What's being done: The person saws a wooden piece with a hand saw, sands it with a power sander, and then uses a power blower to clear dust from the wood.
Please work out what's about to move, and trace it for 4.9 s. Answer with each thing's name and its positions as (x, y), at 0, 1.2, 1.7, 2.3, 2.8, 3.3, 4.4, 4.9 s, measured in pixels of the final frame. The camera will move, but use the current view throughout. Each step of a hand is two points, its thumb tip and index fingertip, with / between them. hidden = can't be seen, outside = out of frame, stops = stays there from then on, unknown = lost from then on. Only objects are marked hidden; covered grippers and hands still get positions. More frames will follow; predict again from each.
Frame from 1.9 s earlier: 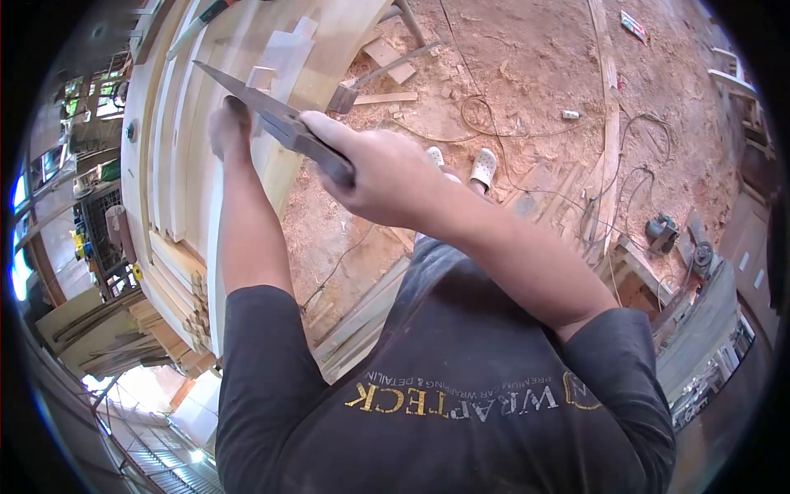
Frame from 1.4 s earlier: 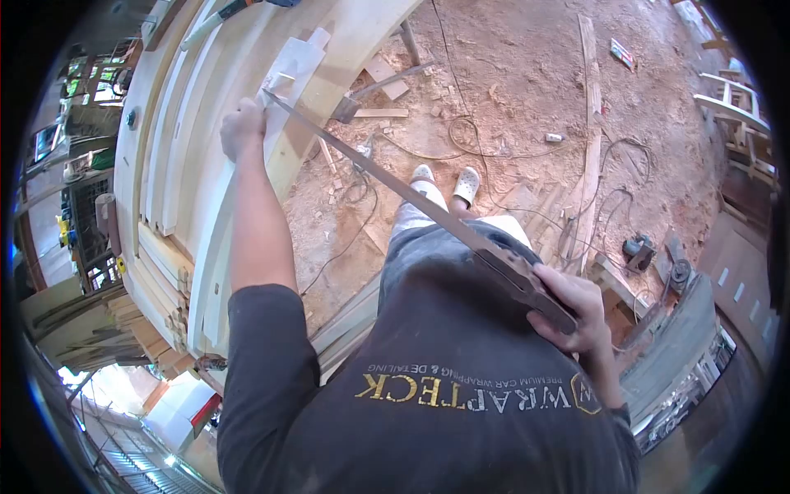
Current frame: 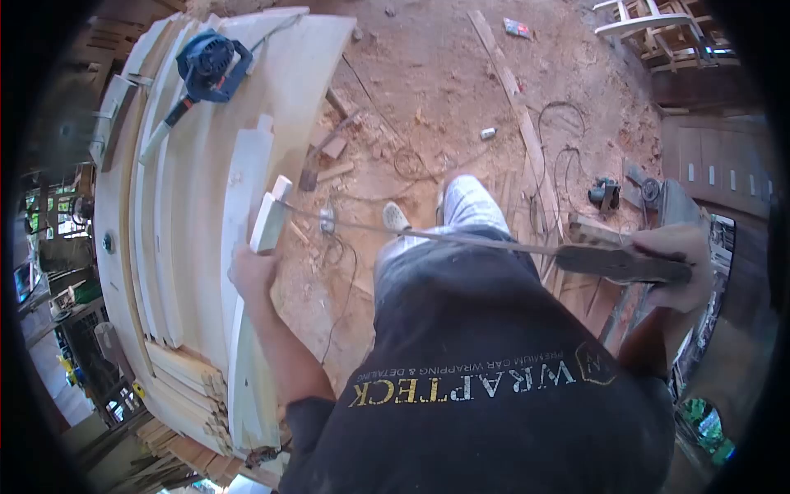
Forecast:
hand saw: (494, 245) (619, 31) (578, 32) (507, 43) (524, 43) (526, 68) (533, 26) (436, 18)
long pale wooden piece with tenon: (244, 303) (328, 355) (399, 129) (313, 93) (328, 73) (371, 118) (328, 151) (314, 139)
right hand: (647, 305)/(632, 231) (641, 56)/(628, 21) (667, 32)/(662, 16) (675, 81)/(650, 41) (731, 144)/(714, 103) (637, 70)/(628, 55) (581, 72)/(579, 79) (550, 85)/(531, 76)

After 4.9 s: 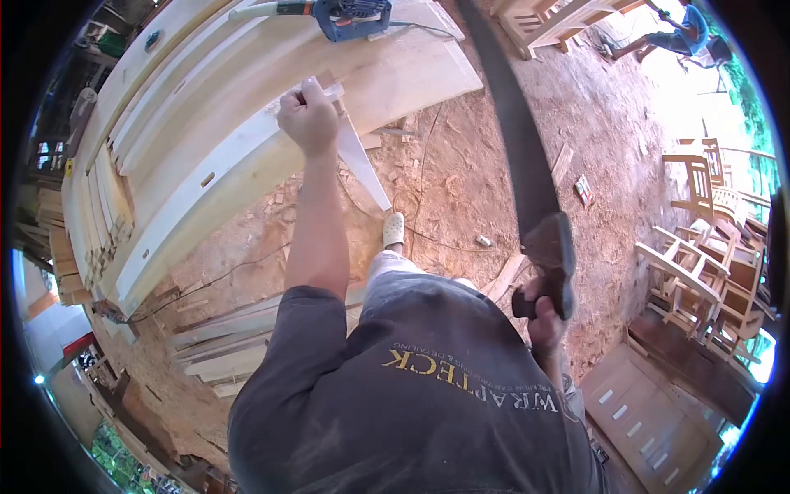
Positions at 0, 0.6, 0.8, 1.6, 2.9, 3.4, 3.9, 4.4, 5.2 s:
hand saw: (528, 167) (441, 238) (427, 250) (411, 257) (423, 274) (414, 256) (406, 235) (402, 230) (372, 168)
long pale wooden piece with tenon: (354, 151) (367, 179) (364, 174) (359, 165) (362, 174) (362, 170) (358, 167) (356, 164) (348, 153)
left hand: (308, 79)/(320, 94) (312, 81)/(317, 85) (318, 78)/(324, 86) (321, 81)/(324, 88) stops
right hand: (543, 295)/(540, 272) (480, 339)/(484, 319) (467, 349)/(469, 331) (441, 361)/(464, 315) (458, 373)/(480, 335) (455, 350)/(471, 309) (444, 335)/(461, 286) (439, 320)/(456, 274) (400, 251)/(418, 198)

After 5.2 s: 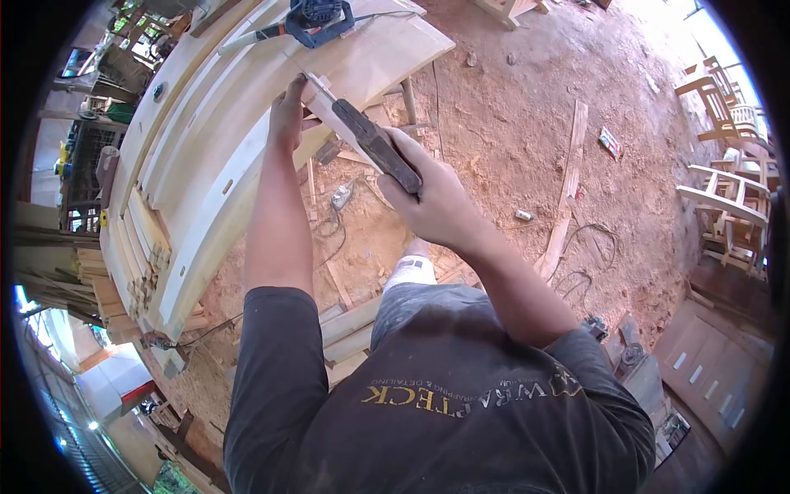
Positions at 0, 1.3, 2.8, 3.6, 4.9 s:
hand saw: (336, 104) (314, 90) (337, 112) (409, 182) (368, 152)
long pale wooden piece with tenon: (343, 130) (355, 141) (354, 144) (368, 151) (366, 150)
left hand: (301, 72)/(316, 80) (348, 96)/(329, 85) (351, 94)/(344, 94) (350, 97)/(338, 90) (351, 95)/(345, 95)
right hand: (386, 176)/(389, 122) (364, 166)/(368, 107) (390, 198)/(390, 137) (493, 319)/(496, 255) (438, 262)/(440, 196)

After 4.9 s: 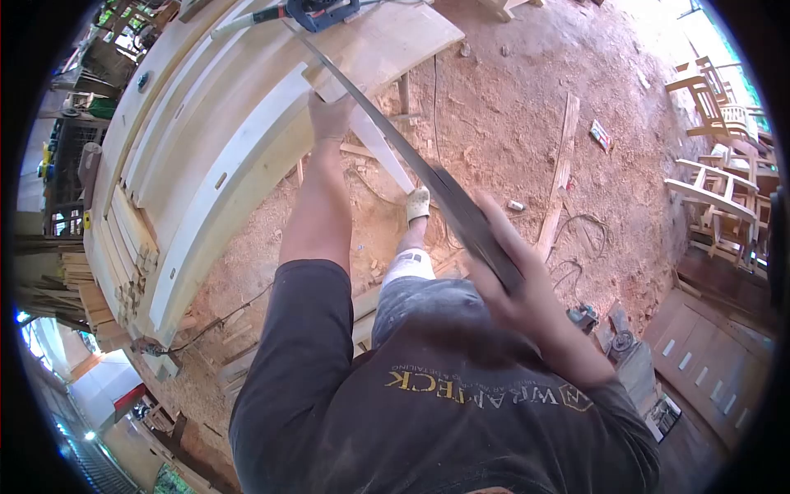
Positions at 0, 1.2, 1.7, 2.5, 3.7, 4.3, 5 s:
hand saw: (401, 144) (431, 183) (388, 128) (353, 87) (343, 70) (342, 64) (417, 153)
long pale wooden piece with tenon: (373, 141) (374, 140) (361, 131) (369, 133) (348, 125) (317, 87) (378, 146)
left hand: (359, 82)/(353, 82) (363, 87)/(352, 79) (363, 85)/(350, 78) (359, 87)/(349, 78) (360, 82)/(336, 65) (352, 77)/(344, 70) (359, 84)/(347, 78)
right hand: (476, 262)/(478, 194) (505, 312)/(511, 253) (442, 226)/(444, 164) (413, 170)/(415, 110) (382, 139)/(385, 79) (378, 123)/(375, 74) (480, 259)/(483, 186)

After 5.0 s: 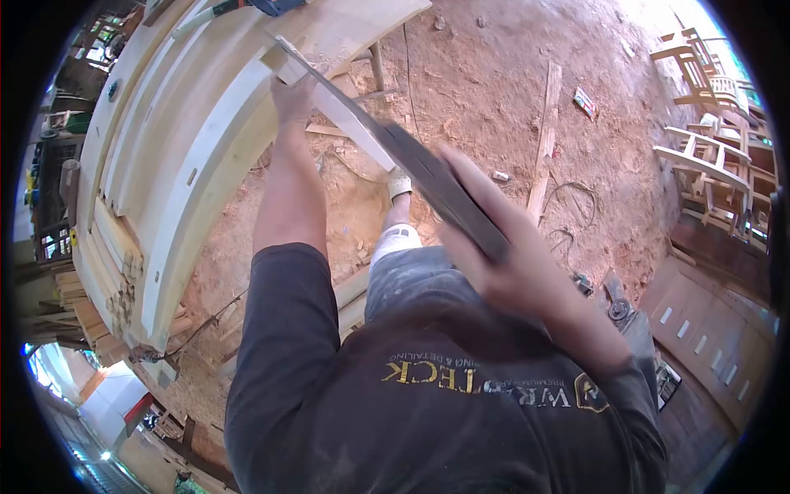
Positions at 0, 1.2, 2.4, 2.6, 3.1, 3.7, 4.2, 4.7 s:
hand saw: (368, 121) (387, 122) (557, 172) (568, 238) (525, 240) (575, 161) outside (397, 98)
long pale wooden piece with tenon: (346, 123) (336, 117) (353, 120) (408, 153) (369, 303) (450, 274) (493, 150) (391, 165)
left hand: (321, 62)/(309, 57) (326, 71)/(304, 54) (311, 45)/(298, 52) (407, 104)/(385, 96) (214, 449)/(131, 399) (249, 405)/(230, 393) (400, 204)/(325, 130) (365, 124)/(331, 93)
right hand: (448, 232)/(446, 150) (461, 233)/(450, 156) (585, 259)/(576, 249) (579, 258)/(575, 266) (537, 223)/(529, 221) (599, 207)/(579, 181) (475, 204)/(518, 105) (482, 170)/(488, 133)

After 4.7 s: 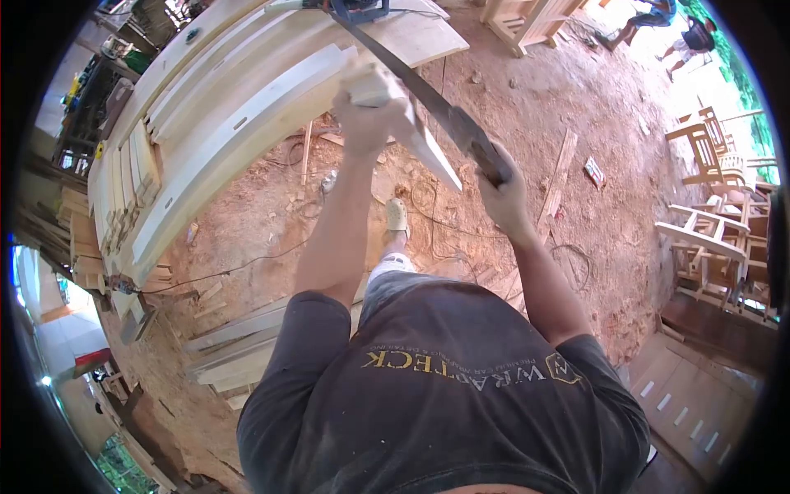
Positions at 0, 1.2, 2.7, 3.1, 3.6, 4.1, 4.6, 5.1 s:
hand saw: (426, 96) (444, 110) (376, 88) (357, 59) (348, 47) (345, 42) (329, 26) (340, 37)
long pale wooden piece with tenon: (411, 130) (370, 121) (362, 107) (359, 106) (357, 101) (368, 119) (370, 134) (367, 120)
left hand: (400, 94)/(384, 69) (356, 59)/(343, 54) (327, 39)/(339, 51) (329, 40)/(340, 53) (330, 40)/(346, 52) (330, 60)/(333, 56) (337, 64)/(335, 57) (322, 63)/(337, 62)
right hand: (482, 167)/(490, 136) (505, 227)/(506, 185) (416, 168)/(426, 118) (397, 126)/(406, 86) (379, 105)/(388, 68) (367, 89)/(378, 55) (345, 64)/(357, 36) (361, 80)/(371, 47)

